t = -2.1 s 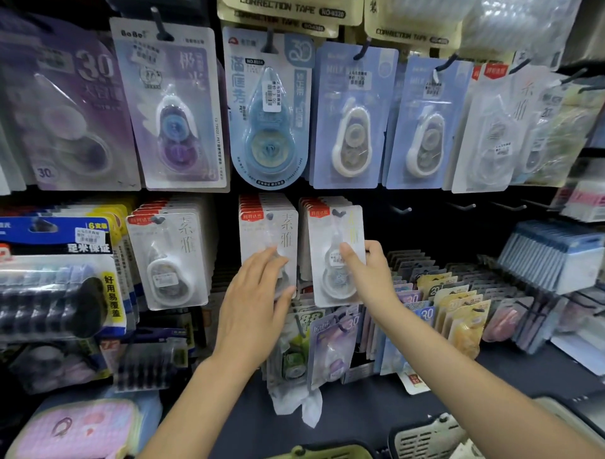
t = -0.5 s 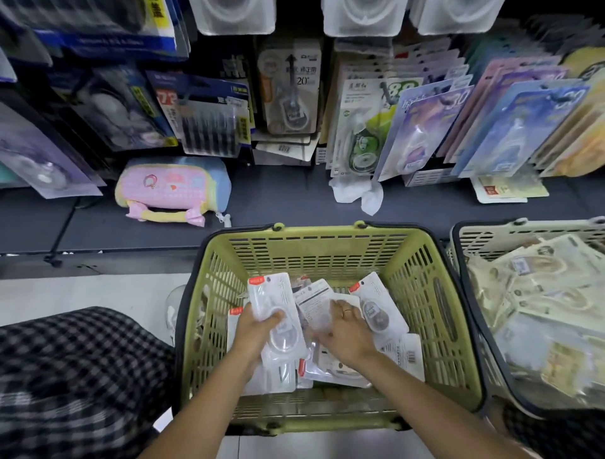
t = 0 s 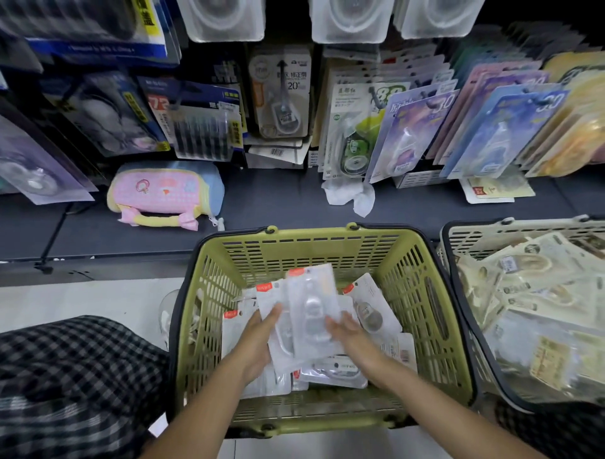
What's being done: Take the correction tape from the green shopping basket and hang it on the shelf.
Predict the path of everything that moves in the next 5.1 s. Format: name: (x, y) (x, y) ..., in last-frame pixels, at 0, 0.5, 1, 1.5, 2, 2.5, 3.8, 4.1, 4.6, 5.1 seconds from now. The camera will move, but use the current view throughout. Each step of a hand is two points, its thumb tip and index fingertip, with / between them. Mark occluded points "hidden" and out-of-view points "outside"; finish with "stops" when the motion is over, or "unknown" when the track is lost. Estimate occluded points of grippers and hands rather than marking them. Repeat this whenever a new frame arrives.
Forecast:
white correction tape pack: (276, 326) hidden hidden hidden hidden hidden hidden outside outside outside
white correction tape pack: (313, 310) (271, 331) (286, 328) (281, 313) (285, 285) (460, 96) outside outside outside outside
white correction tape pack: hidden (335, 330) (343, 323) (307, 329) (318, 304) hidden hidden hidden hidden hidden
white correction tape pack: (372, 309) (372, 309) (372, 309) (372, 304) (372, 286) (548, 37) outside hidden hidden hidden
left hand: (282, 303)/(288, 303) (277, 315)/(274, 309) (287, 302)/(291, 301) (315, 323)/(303, 308) (326, 297)/(312, 281) (430, 25)/(407, 7) outside outside outside outside
right hand: (321, 316)/(316, 315) (345, 370)/(339, 316) (348, 270)/(350, 282) (340, 282)/(347, 289) (369, 300)/(379, 292) (552, 60)/(531, 58) outside outside outside outside

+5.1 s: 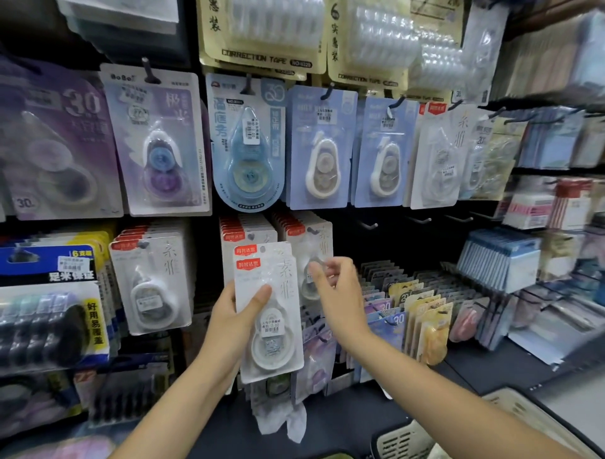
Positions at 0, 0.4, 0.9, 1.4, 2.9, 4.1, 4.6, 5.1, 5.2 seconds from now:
white correction tape pack: (263, 250) (260, 303) (253, 294) (256, 294) (259, 284) stops
white correction tape pack: (268, 317) (311, 297) (332, 280) (336, 272) (324, 270) (304, 299) stops
left hand: (270, 288)/(266, 275) (268, 289)/(265, 281) (251, 281)/(247, 276) (252, 280)/(249, 274) (268, 296)/(260, 265) outside outside outside outside
right hand: (309, 264)/(322, 263) (312, 275)/(322, 272) (336, 247)/(338, 254) (340, 237)/(340, 249) (329, 261)/(329, 261) outside outside outside outside

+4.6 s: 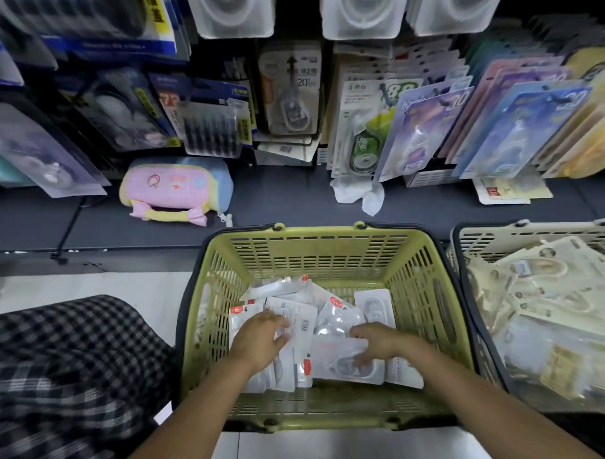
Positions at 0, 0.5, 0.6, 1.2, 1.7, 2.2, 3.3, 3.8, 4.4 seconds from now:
white correction tape pack: (346, 360) (268, 298) (239, 282) (196, 273) (207, 270) hidden hidden hidden hidden
white correction tape pack: hidden hidden (249, 358) (261, 339) (245, 283) (181, 279) hidden hidden hidden
white correction tape pack: hidden hidden hidden hidden (244, 354) (251, 332) (184, 285) (201, 286) outside
white correction tape pack: hidden hidden hidden hidden hidden hidden (258, 351) (276, 316) outside
left hand: (289, 329)/(290, 319) (274, 301)/(270, 291) (242, 282)/(240, 270) (194, 268)/(195, 258) (203, 256)/(217, 260) (169, 262)/(182, 259) (197, 276)/(193, 259) (215, 274)/(207, 256) (549, 18)/outside
right hand: (351, 362)/(349, 342) (290, 299)/(282, 308) (272, 314)/(274, 331) (262, 332)/(280, 320) (252, 279)/(262, 269) (261, 321)/(280, 316) (263, 333)/(275, 316) (295, 302)/(296, 306) outside

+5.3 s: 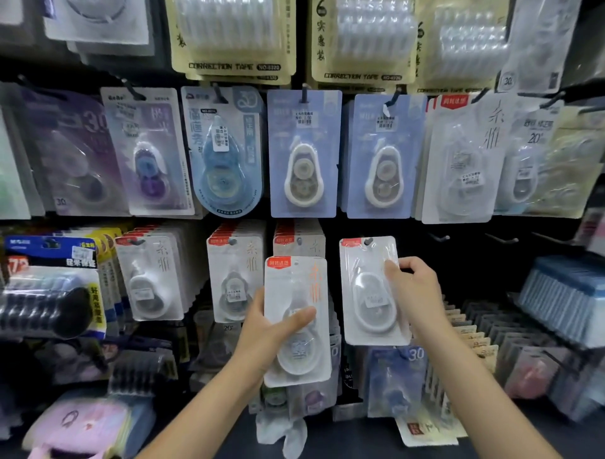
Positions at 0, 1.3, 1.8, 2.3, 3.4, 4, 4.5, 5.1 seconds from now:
white correction tape pack: hidden hidden (315, 288) (304, 298) (367, 292) (371, 280) (371, 280) hidden
white correction tape pack: (297, 320) (311, 304) (368, 290) (376, 290) hidden hidden hidden hidden
left hand: (317, 316)/(291, 283) (316, 293)/(300, 278) (331, 271)/(331, 265) (303, 278)/(302, 272) (318, 297)/(310, 269) (279, 357)/(281, 340) outside outside
right hand: (387, 261)/(386, 271) (380, 276)/(404, 268) (368, 272)/(376, 277) (385, 264)/(391, 271) (379, 270)/(383, 276) (362, 317)/(380, 315) outside outside

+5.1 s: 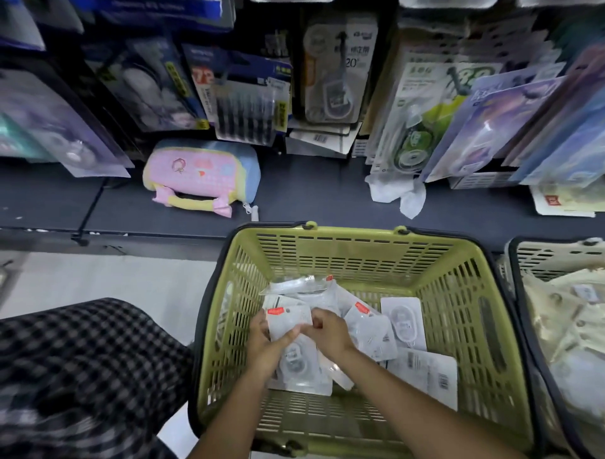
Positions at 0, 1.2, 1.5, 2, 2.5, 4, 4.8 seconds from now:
white correction tape pack: (291, 343) hidden hidden hidden (278, 317) (276, 322) hidden
white correction tape pack: hidden (286, 333) (278, 343) (286, 343) (282, 321) (278, 327) outside
white correction tape pack: hidden (319, 297) (311, 290) (369, 303) (304, 351) (303, 353) outside
white correction tape pack: (369, 333) (369, 333) (369, 333) (369, 333) (357, 353) (359, 359) outside
left hand: (298, 334)/(274, 313) (290, 313)/(295, 320) (291, 334)/(283, 330) (290, 323)/(293, 327) (310, 335)/(302, 328) (307, 341)/(293, 334) outside
right hand: (296, 324)/(316, 330) (313, 346)/(312, 352) (318, 284)/(319, 296) (401, 287)/(392, 281) (359, 330)/(389, 323) (360, 342)/(359, 319) outside

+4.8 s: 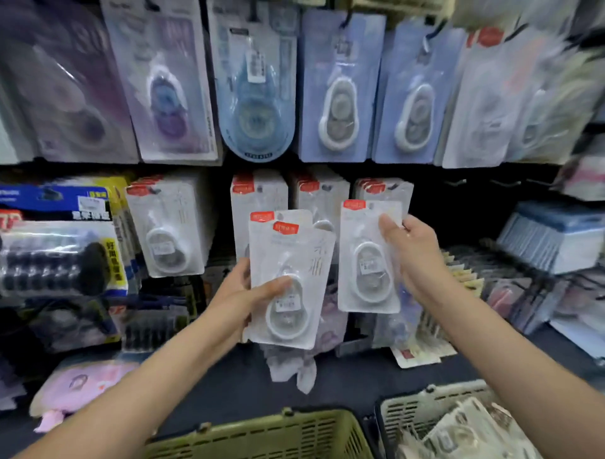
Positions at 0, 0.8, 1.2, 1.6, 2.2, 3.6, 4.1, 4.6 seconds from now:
white correction tape pack: hidden hidden hidden hidden (346, 302) (318, 214) stops
white correction tape pack: (265, 241) (305, 217) (340, 214) (334, 225) (356, 234) (399, 228) (389, 228) (384, 218)
white correction tape pack: (291, 286) (340, 250) (376, 250) (400, 232) (400, 200) hidden hidden hidden
white correction tape pack: (370, 256) (393, 225) (394, 182) hidden hidden hidden hidden hidden
left hand: (291, 284)/(277, 255) (347, 244)/(320, 227) (385, 237)/(353, 227) (344, 223)/(325, 218) (367, 229)/(342, 225) (359, 224)/(360, 213) (333, 260)/(329, 233) (312, 312)/(311, 298)
right hand: (380, 216)/(374, 220) (394, 192)/(395, 204) (378, 225)/(381, 229) (401, 208)/(399, 208) (385, 210)/(396, 213) (399, 216)/(404, 213) (390, 220)/(390, 219) (385, 254)/(396, 251)

